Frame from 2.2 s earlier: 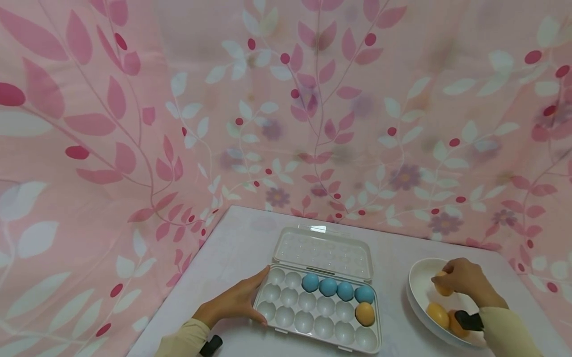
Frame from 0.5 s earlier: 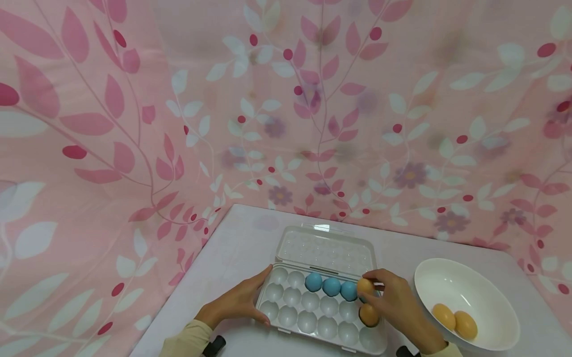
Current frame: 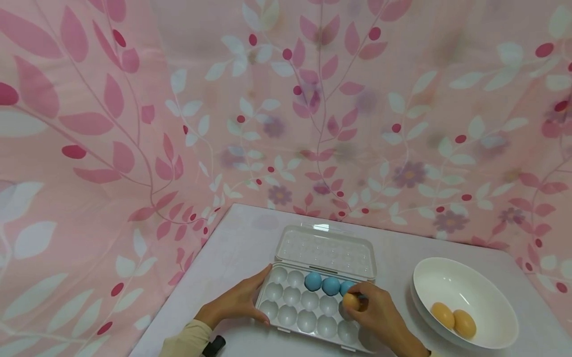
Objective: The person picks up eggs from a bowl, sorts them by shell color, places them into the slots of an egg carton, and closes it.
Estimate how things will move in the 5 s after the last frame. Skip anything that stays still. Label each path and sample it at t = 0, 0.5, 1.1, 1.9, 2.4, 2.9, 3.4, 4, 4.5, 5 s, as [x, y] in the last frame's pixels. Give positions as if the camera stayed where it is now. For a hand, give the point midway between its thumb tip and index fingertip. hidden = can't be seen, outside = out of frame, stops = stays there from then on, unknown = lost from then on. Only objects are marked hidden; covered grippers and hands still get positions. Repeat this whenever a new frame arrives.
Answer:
orange egg: [464, 323] [464, 323] [464, 323] [464, 323] [459, 320] [456, 317] [453, 303] [426, 283] [389, 279] [357, 284]
right hand: [346, 303] [342, 308] [359, 297] [458, 310] unknown

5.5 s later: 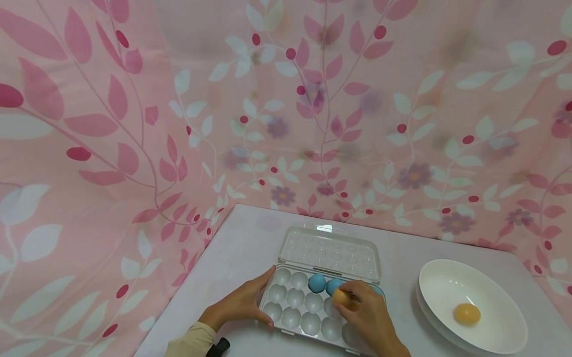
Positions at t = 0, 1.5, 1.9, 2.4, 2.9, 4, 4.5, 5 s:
orange egg: [341, 298] [333, 308] stops
orange egg: [467, 314] [467, 314] [467, 314] [467, 314] [458, 300] [449, 296] [416, 276] [363, 280]
right hand: [336, 301] [357, 294] [421, 291] [449, 304] [452, 306] [443, 293] [410, 274] [358, 281]

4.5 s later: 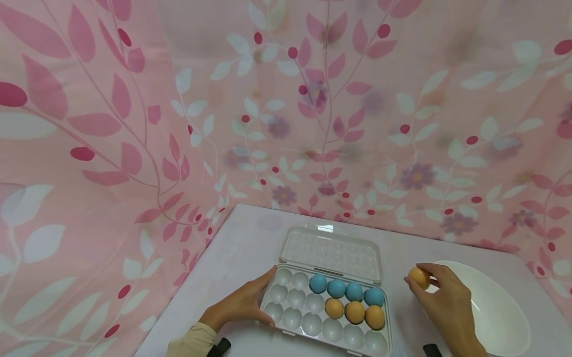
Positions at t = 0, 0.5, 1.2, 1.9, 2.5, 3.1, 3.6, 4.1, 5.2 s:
orange egg: [419, 279] [366, 282] [330, 293] [319, 302] stops
right hand: [412, 276] [360, 282] [322, 293] [312, 303] [309, 305] [335, 279] [378, 227] [383, 243] [392, 223]

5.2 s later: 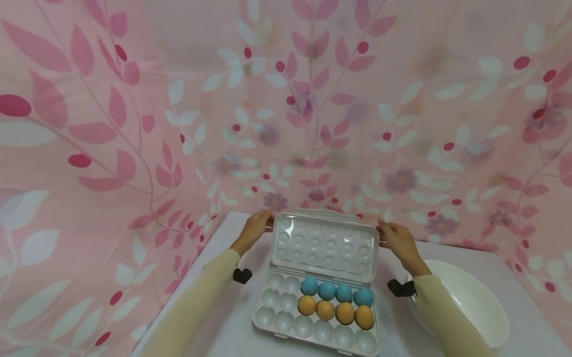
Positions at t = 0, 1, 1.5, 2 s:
plastic egg carton with hinged lid: [319, 284] [320, 316] stops
left hand: [272, 215] [292, 331] stops
right hand: [377, 225] [343, 339] stops

